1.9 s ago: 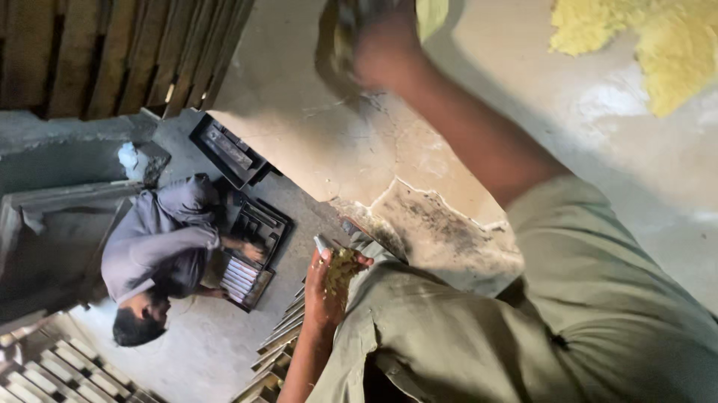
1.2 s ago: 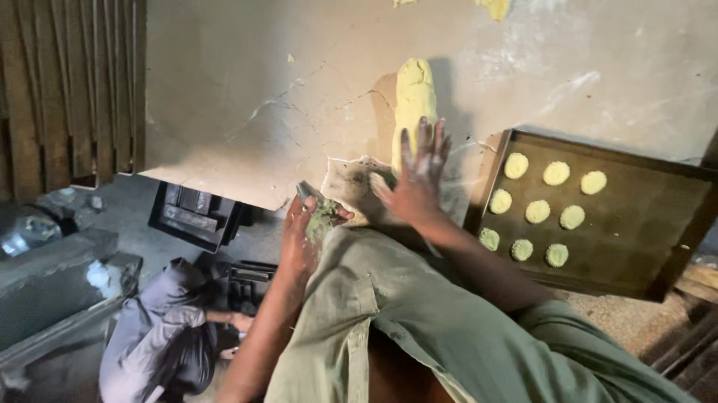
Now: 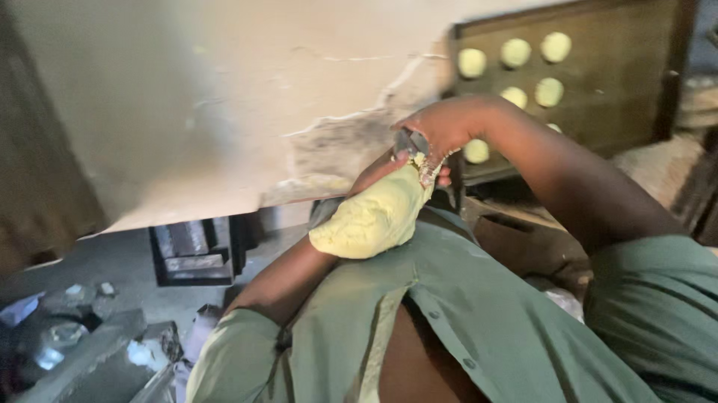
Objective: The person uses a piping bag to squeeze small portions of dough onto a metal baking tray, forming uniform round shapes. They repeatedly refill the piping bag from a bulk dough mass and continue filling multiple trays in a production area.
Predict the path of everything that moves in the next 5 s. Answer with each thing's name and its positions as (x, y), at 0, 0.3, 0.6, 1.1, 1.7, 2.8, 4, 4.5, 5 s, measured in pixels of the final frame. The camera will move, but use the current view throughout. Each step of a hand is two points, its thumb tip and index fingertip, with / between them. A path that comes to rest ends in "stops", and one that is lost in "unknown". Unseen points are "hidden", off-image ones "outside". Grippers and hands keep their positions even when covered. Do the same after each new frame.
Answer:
lump of yellow dough: (376, 213) (462, 207) (463, 227) (429, 203) (484, 166) (473, 218) (481, 216) (492, 187) (513, 182)
small metal piping nozzle: (404, 142) (482, 144) (460, 161) (424, 139) (460, 106) (451, 150) (462, 148) (497, 129) hidden
metal baking tray: (567, 84) (567, 84) (530, 85) (391, 139) stops
left hand: (401, 149)/(425, 150) (485, 155)/(495, 151) (460, 176)/(477, 174) (437, 149)/(449, 150) (474, 109)/(486, 112) (451, 160)/(474, 160) (474, 161)/(487, 159) (505, 129)/(520, 133) (508, 125)/(525, 128)
right hand: (434, 181)/(395, 128) (549, 122)/(560, 96) (683, 69)/(690, 66) (512, 151)/(526, 149) (494, 117)/(489, 106) (472, 159)/(460, 150) (516, 187)/(499, 166) (526, 152)/(507, 134) (517, 121)/(525, 117)

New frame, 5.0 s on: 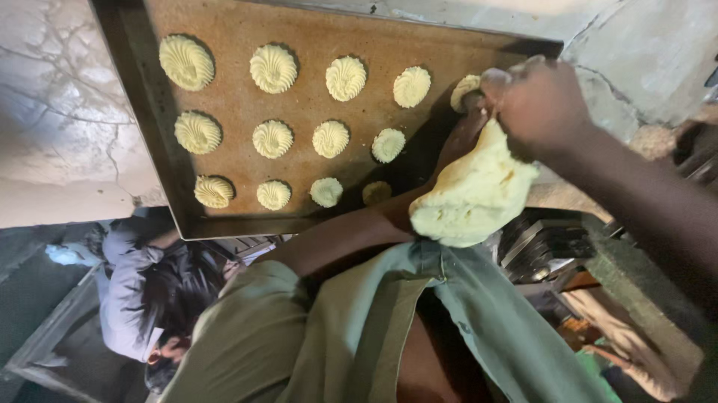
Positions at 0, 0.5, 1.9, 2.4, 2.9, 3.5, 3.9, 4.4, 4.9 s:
lump of yellow dough: (473, 193) (458, 226) (457, 257) (464, 294) (411, 264) (197, 248) (227, 248) (343, 255) (334, 271)
small metal piping nozzle: hidden hidden (480, 181) (538, 255) (465, 200) (212, 168) (252, 174) (394, 190) (405, 201)
metal baking tray: (320, 118) (320, 118) (320, 118) (320, 118) (320, 118) (335, 93) (334, 108) (364, 165) (332, 103)
left hand: (491, 116)/(510, 128) (469, 154)/(487, 165) (481, 202)/(494, 195) (530, 270)/(536, 273) (461, 214)/(479, 228) (211, 164)/(265, 186) (248, 170)/(298, 195) (386, 191)/(417, 219) (390, 253)/(388, 236)
right hand: (504, 112)/(516, 103) (465, 138)/(477, 142) (510, 238)/(502, 202) (508, 268)/(541, 202) (491, 210)/(482, 191) (464, 136)/(532, 82) (403, 140)/(480, 83) (430, 211)/(469, 175) (438, 145)/(442, 143)

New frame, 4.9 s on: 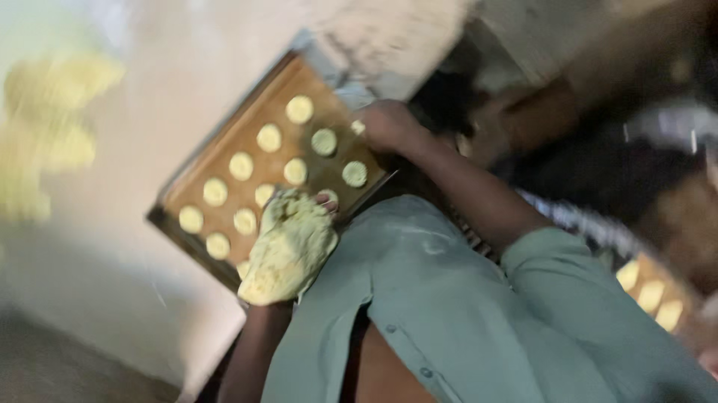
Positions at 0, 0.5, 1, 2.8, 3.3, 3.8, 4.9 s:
lump of yellow dough: (287, 249) (300, 225) (320, 228) (237, 370) (226, 366) (213, 324) (314, 215)
small metal piping nozzle: (323, 180) (342, 179) (369, 190) (181, 368) (176, 352) (166, 286) (260, 182)
metal baking tray: (269, 179) (488, 210) (593, 390) hidden hidden hidden hidden
metal baking tray: hidden hidden hidden outside outside (270, 18) (305, 96)
left hand: (301, 210)/(324, 206) (329, 183)/(359, 205) (358, 187)/(380, 216) (180, 367)/(192, 352) (175, 352)/(190, 342) (166, 293)/(196, 279) (271, 180)/(283, 170)
right hand: (359, 132)/(363, 129) (531, 303)/(559, 294) (547, 351)/(549, 334) outside outside (167, 86)/(123, 60) (352, 33)/(318, 7)

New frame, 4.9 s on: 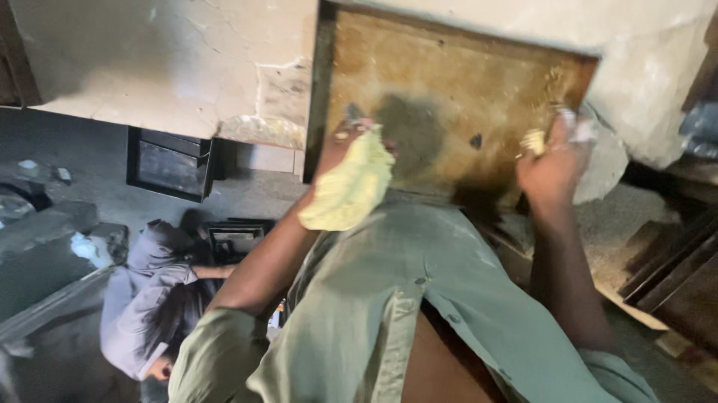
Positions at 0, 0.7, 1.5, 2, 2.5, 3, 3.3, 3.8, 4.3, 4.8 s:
lump of yellow dough: (351, 185) (385, 141) (387, 185) (384, 203) (381, 217) (392, 216) (407, 190) (417, 163) (409, 185) (390, 212)
small metal piping nozzle: (353, 113) (368, 63) (364, 109) (362, 136) (373, 135) (384, 134) (417, 117) (412, 86) (397, 113) (399, 149)
left hand: (364, 127)/(376, 130) (371, 71)/(391, 70) (365, 112)/(385, 110) (375, 137)/(393, 136) (364, 158)/(381, 151) (405, 150)/(407, 138) (423, 125)/(438, 127) (420, 77)/(448, 93) (400, 114)/(427, 126) (404, 149)/(427, 161)
right hand: (530, 149)/(548, 114) (392, 71)/(400, 64) (397, 115)/(399, 113) (405, 142)/(381, 118) (362, 158)/(369, 151) (409, 199)/(388, 171) (438, 136)/(429, 108) (436, 91)/(432, 79) (441, 139)/(435, 127) (426, 168)/(411, 150)

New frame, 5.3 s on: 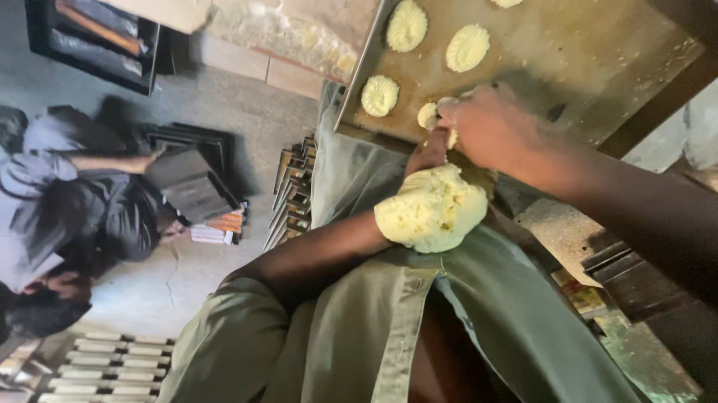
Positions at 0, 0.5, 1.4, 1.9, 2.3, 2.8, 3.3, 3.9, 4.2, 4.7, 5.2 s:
lump of yellow dough: (432, 207) (452, 196) (490, 159) (538, 143) (509, 157) (484, 194) (475, 204) (507, 198) (521, 182) (567, 142) (543, 170)
small metal piping nozzle: (444, 109) (487, 103) (528, 79) (569, 32) (536, 67) (510, 113) (474, 125) (539, 99) (568, 101) (607, 45) (571, 90)
left hand: (459, 128)/(481, 140) (487, 124)/(497, 123) (535, 96)/(542, 113) (583, 32)/(608, 56) (540, 75)/(564, 96) (515, 108)/(540, 127) (480, 129)/(504, 138) (546, 116)/(548, 131) (571, 101)/(577, 129) (630, 48)/(629, 90) (579, 94)/(582, 121)
right hand: (453, 118)/(450, 110) (511, 163)/(507, 122) (554, 115)/(554, 78) (566, 45)/(582, 39) (575, 106)/(555, 72) (540, 137)/(527, 111) (507, 136)/(502, 123) (565, 164)/(564, 134) (612, 161)/(632, 128) (639, 70)/(632, 52) (602, 139)/(604, 116)

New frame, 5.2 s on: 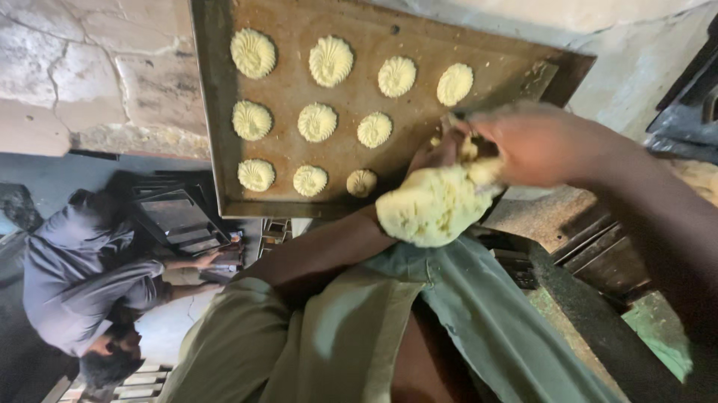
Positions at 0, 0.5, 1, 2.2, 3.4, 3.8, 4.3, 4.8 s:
lump of yellow dough: (438, 201) (421, 235) (417, 241) (456, 201) (480, 228) (458, 246) (454, 255) (451, 262)
small metal piping nozzle: (451, 122) (435, 157) (416, 170) (486, 128) (484, 146) (470, 176) (461, 183) (474, 180)
left hand: (454, 128)/(472, 147) (456, 178)/(458, 163) (431, 178)/(448, 182) (493, 139)/(507, 155) (488, 151)/(505, 164) (476, 181)/(491, 191) (465, 199)/(482, 199) (481, 191)/(496, 187)
right hand: (479, 169)/(480, 145) (456, 171)/(453, 155) (437, 182)/(440, 173) (507, 158)/(508, 135) (489, 152)/(491, 143) (502, 198)/(498, 184) (468, 194)/(467, 182) (486, 269)/(520, 222)

